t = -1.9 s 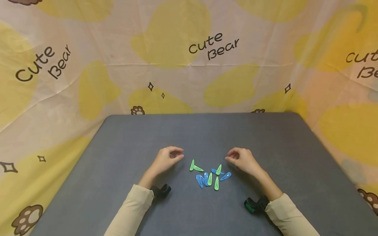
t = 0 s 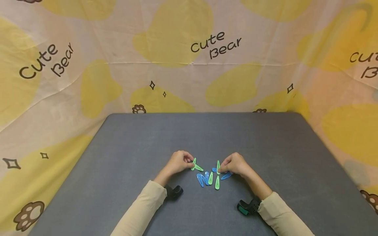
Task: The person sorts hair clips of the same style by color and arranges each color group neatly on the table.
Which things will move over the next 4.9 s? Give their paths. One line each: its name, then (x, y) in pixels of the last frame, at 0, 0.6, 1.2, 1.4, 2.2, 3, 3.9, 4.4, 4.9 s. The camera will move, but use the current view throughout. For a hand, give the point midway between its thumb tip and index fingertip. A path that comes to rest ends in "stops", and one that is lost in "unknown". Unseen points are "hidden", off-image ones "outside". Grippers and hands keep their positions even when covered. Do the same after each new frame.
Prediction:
green snap hair clip: (194, 165) (197, 161) (198, 150) (199, 147) (200, 139) stops
left hand: (192, 164) (195, 162) (196, 151) (197, 147) (197, 139) stops

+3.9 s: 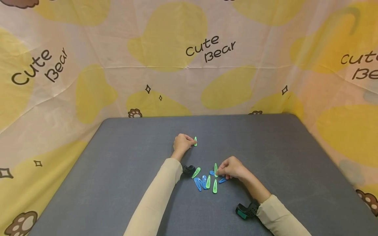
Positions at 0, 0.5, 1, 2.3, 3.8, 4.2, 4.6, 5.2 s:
green snap hair clip: (216, 170) (216, 168) (215, 164) (206, 145) (202, 141) stops
right hand: (216, 175) (216, 172) (215, 169) (207, 149) (203, 143) stops

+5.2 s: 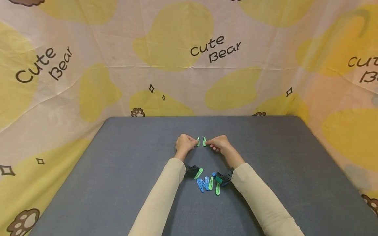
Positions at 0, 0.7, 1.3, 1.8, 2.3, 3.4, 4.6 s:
right hand: (206, 144) (205, 150) (204, 156) (202, 163) (201, 168) (200, 172) (203, 171)

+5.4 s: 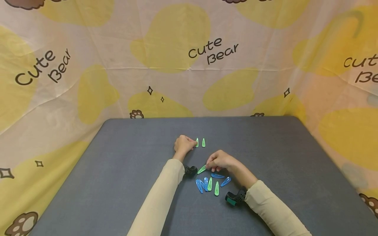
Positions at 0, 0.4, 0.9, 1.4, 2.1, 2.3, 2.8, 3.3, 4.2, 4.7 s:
green snap hair clip: (202, 169) (204, 166) (206, 161) (208, 155) (211, 148) (211, 146) (211, 144) stops
right hand: (205, 169) (207, 166) (209, 161) (209, 156) (211, 152) (211, 150) (211, 147) stops

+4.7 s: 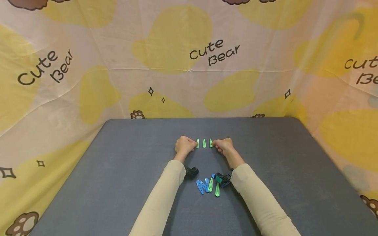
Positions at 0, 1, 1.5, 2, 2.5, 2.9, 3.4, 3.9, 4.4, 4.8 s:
right hand: (212, 145) (212, 146) (212, 146) (213, 146) (212, 150) (211, 153) (211, 156) (213, 161) (213, 167) (213, 171)

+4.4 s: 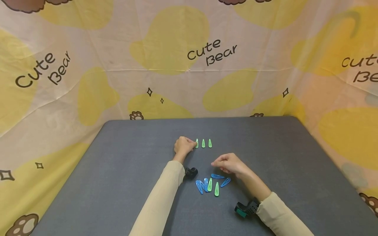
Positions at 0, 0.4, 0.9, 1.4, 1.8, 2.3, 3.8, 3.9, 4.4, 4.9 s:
green snap hair clip: (217, 189) (217, 189) (217, 189) (217, 189) (217, 189) (217, 190) (216, 189) (216, 189) (217, 180) (219, 169)
right hand: (212, 167) (212, 171) (212, 177) (215, 182) (215, 185) (216, 186) (213, 186) (213, 186) (215, 176) (217, 166)

